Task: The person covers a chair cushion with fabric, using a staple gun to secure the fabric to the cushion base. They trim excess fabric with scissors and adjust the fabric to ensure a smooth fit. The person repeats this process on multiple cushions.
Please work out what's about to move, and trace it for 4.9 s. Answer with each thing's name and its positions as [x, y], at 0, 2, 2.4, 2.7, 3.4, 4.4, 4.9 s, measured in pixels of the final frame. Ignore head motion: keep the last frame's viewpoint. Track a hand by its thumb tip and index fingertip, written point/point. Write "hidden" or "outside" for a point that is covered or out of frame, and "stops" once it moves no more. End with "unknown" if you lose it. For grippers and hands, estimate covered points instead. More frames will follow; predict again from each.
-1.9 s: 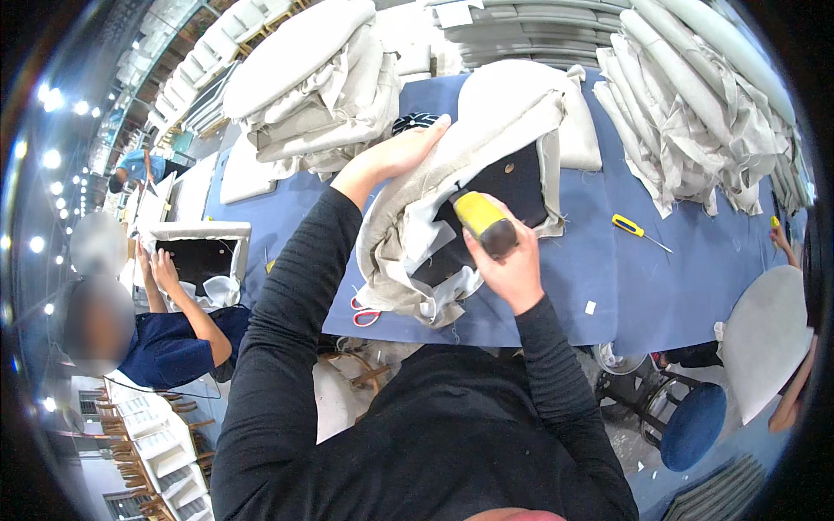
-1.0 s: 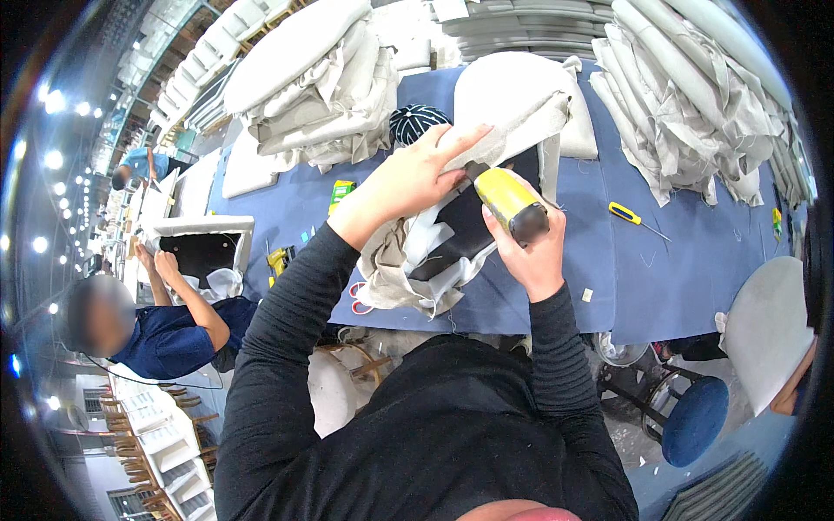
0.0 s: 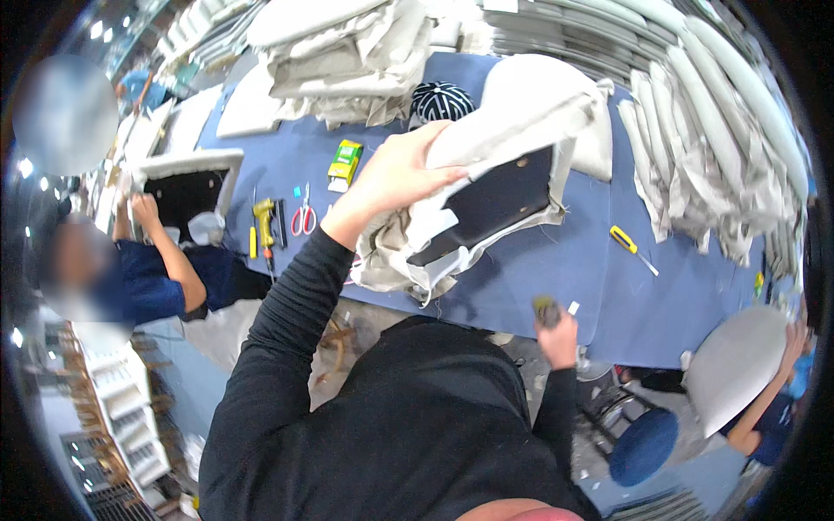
beige fabric-covered seat cushion: [476, 195] [511, 245] stops
yellow pneumatic staple gun: [547, 311] [580, 194] [566, 208] [613, 189] [516, 147] [514, 64] [500, 41]
strip of staples: hidden [329, 182] [455, 171] [388, 235] [354, 226] outside outside
left hand: [467, 179]/[457, 125] [338, 192]/[332, 187] [441, 197]/[438, 179] [391, 251]/[386, 246] [354, 251]/[360, 247] [376, 2]/[382, 19] outside/[418, 28]
right hand: [539, 323]/[549, 307] [641, 183]/[611, 106] [635, 173]/[609, 106] [652, 109]/[626, 62] [519, 32]/[465, 3] [564, 26]/outside [545, 3]/outside

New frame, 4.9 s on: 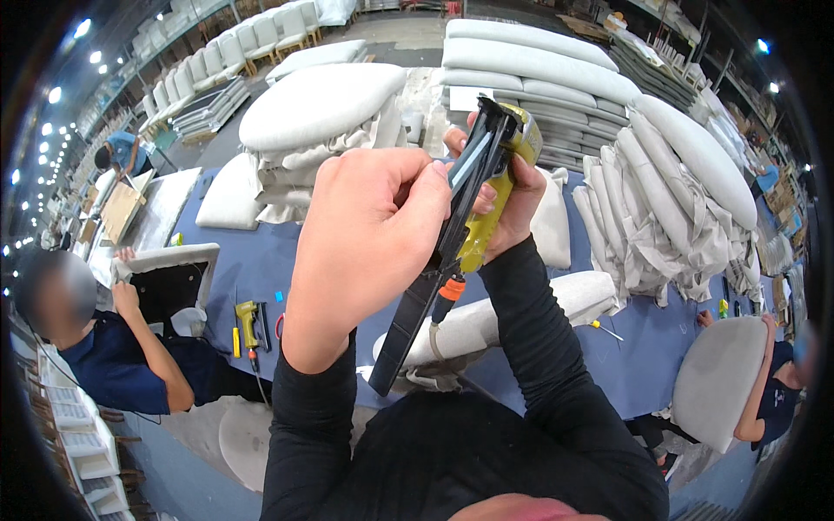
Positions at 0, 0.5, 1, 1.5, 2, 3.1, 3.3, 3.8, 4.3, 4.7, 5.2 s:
beige fabric-covered seat cushion: [485, 326] [485, 326] [485, 326] [458, 279] [448, 275] [448, 279] [447, 273] [449, 283] [451, 278] [449, 276] [438, 338]
yellow pneumatic staple gun: [482, 195] [483, 145] [456, 132] [534, 296] [509, 287] [502, 283] [495, 280] [493, 290] [481, 292] [462, 297] [554, 360]
left hand: [437, 167]/[430, 211] [428, 244]/[402, 209] [389, 176]/[393, 156] [447, 217]/[443, 223] [486, 219]/[482, 199] [469, 259]/[520, 230] [461, 250]/[501, 224] [457, 259]/[498, 231] [445, 258]/[498, 233] [428, 263]/[494, 234] [359, 379]/[362, 335]
right hand: [521, 158]/[465, 116] [518, 112]/[487, 101] [496, 91]/[459, 87] [522, 293]/[522, 274] [488, 289]/[494, 277] [491, 296]/[499, 272] [484, 292]/[493, 273] [480, 301]/[495, 270] [469, 304]/[482, 271] [454, 309]/[467, 274] [546, 366]/[558, 347]

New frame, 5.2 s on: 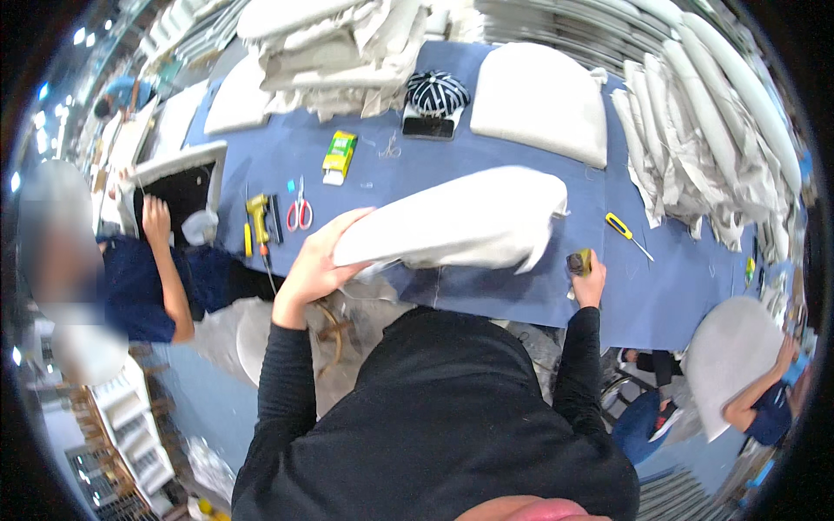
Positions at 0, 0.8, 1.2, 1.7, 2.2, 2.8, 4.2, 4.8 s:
beige fabric-covered seat cushion: [456, 221] [480, 254] [488, 250] [487, 247] [484, 250] [501, 243] [491, 250] [487, 251]
yellow pneumatic staple gun: [579, 263] [587, 285] stops
left hand: [364, 261]/[367, 209] [362, 239]/[358, 227] [338, 241]/[354, 219] [379, 207]/[379, 192] [410, 297]/[401, 279] [460, 178]/[437, 170] [416, 198]/[397, 177] [423, 216]/[405, 196]
right hand: [571, 269]/[584, 250] [573, 303]/[585, 272] [550, 325]/[567, 296] [555, 314]/[569, 285] [572, 290]/[574, 286] [582, 274]/[573, 278] [542, 305]/[569, 282] [559, 315]/[571, 299]

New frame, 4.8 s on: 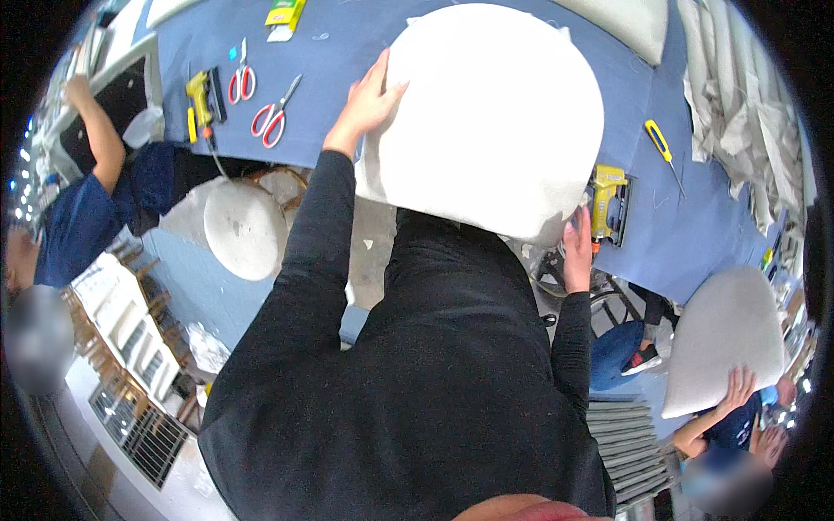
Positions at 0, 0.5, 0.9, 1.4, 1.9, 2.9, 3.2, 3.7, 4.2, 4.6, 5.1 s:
beige fabric-covered seat cushion: [485, 124] [489, 125] [493, 123] [485, 121] [573, 115] [606, 118] [542, 171] [488, 163] [403, 142] [389, 153] [383, 134]
large red and white scissors: [278, 112] [278, 112] [278, 112] [278, 112] [278, 112] [278, 112] [278, 112] [288, 119] [419, 316] [457, 262] [477, 237]
left hand: [399, 72]/[377, 47] [583, 88]/[578, 65] [551, 45]/[549, 27] [387, 133]/[373, 96] [294, 83]/[345, 50] [593, 172]/[552, 13] [360, 45]/[369, 33] [289, 119]/[283, 126] [409, 363]/[440, 318] [487, 296]/[492, 241] [516, 248]/[511, 206]
right hand: [566, 225]/[584, 207] [547, 281]/[556, 270] [548, 278]/[555, 266] [563, 216]/[572, 198] [725, 294]/[726, 267] [623, 168]/[682, 143] [725, 239]/[757, 220] [640, 184]/[688, 140] [557, 94]/[548, 68] [531, 68]/[516, 87] [552, 84]/[496, 56]

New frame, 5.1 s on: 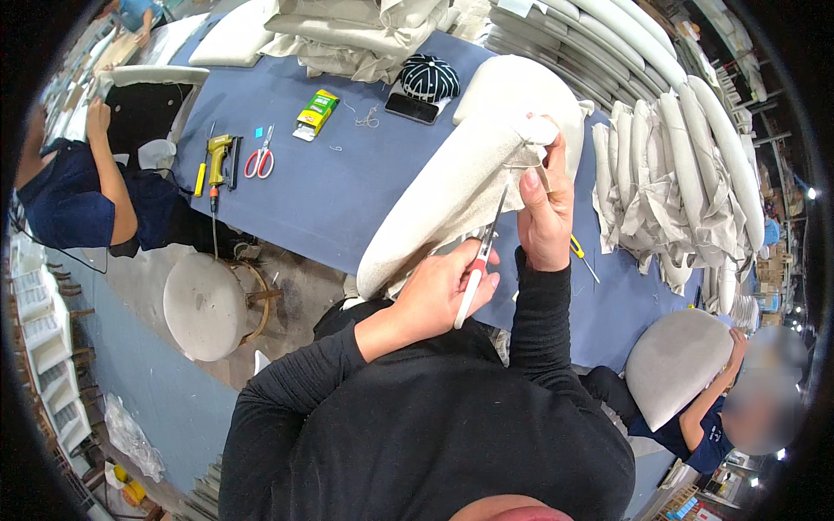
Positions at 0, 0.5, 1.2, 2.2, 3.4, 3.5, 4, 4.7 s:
beige fabric-covered seat cushion: [456, 195] [459, 187] [443, 174] [441, 177] [423, 181] [416, 165] [402, 160] [486, 205]
large red and white scissors: [482, 257] [484, 236] [461, 225] [456, 243] [435, 271] [277, 216] [264, 231] [294, 208]
beige fabric scrap: hidden hidden hidden hidden [500, 211] [529, 101] [440, 90] [542, 261]
left hand: [493, 279]/[488, 259] [489, 262]/[483, 243] [464, 256]/[458, 239] [463, 279]/[450, 271] [436, 311]/[426, 302] [323, 234]/[313, 218] [288, 236]/[284, 244] [395, 159]/[395, 119]
right hand: [523, 178]/[502, 172] [519, 185]/[497, 176] [490, 179]/[468, 164] [479, 203]/[463, 187] [499, 213]/[483, 206] [466, 120]/[456, 120] [437, 88]/[441, 86] [536, 261]/[540, 251]

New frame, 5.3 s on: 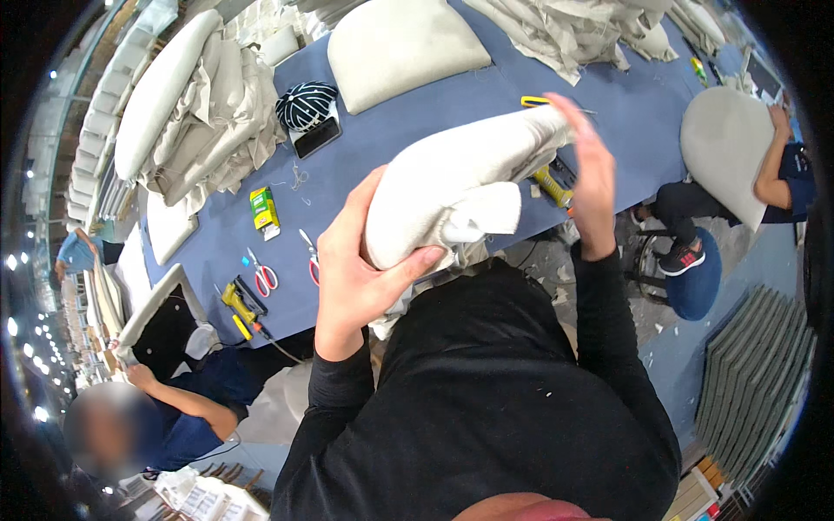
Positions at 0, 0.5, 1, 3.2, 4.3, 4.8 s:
beige fabric-covered seat cushion: [456, 195] [402, 213] [368, 227] [331, 234] [345, 225] [335, 236]
left hand: [442, 248]/[389, 169] [414, 237]/[365, 168] [373, 215]/[323, 191] [347, 233]/[336, 239] [349, 236]/[342, 247] [344, 237]/[335, 246]
right hand: [574, 134]/[544, 114] [435, 143]/[399, 135] [382, 171]/[343, 134] [325, 196]/[303, 147] [355, 217]/[317, 158] [345, 218]/[319, 205]

